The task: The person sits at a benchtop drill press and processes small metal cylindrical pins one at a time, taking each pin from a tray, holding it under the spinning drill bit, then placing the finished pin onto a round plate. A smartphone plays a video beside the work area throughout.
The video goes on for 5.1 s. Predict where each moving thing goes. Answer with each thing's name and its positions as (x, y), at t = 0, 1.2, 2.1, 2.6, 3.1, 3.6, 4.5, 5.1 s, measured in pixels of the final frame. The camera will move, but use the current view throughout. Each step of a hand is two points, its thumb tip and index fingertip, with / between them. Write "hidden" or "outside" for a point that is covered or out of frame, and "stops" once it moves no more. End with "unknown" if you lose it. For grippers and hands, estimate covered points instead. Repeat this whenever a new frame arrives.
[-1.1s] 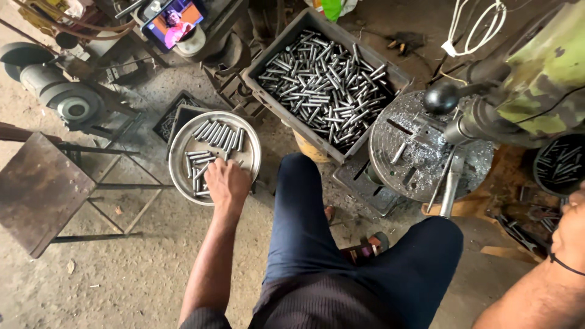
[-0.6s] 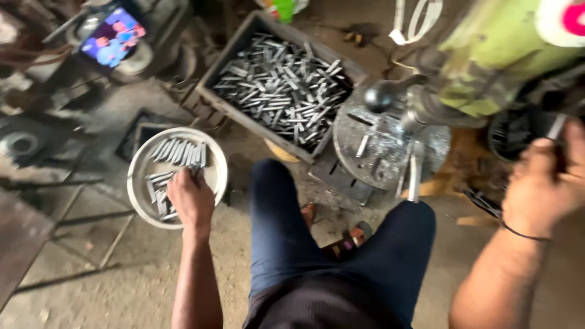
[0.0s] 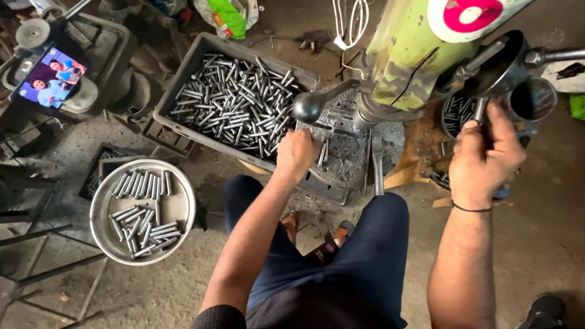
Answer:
left hand: (316, 141)/(308, 144) (200, 193)/(197, 183) (211, 174)/(205, 166) (327, 167)/(328, 159) (329, 166)/(329, 149) (325, 163)/(324, 148) (327, 157)/(322, 148) (314, 163)/(308, 145)
right hand: (473, 125)/(485, 102) (461, 139)/(463, 132) (464, 130)/(469, 115) (471, 122)/(483, 99) (471, 121)/(484, 101) (469, 121)/(484, 99) stops

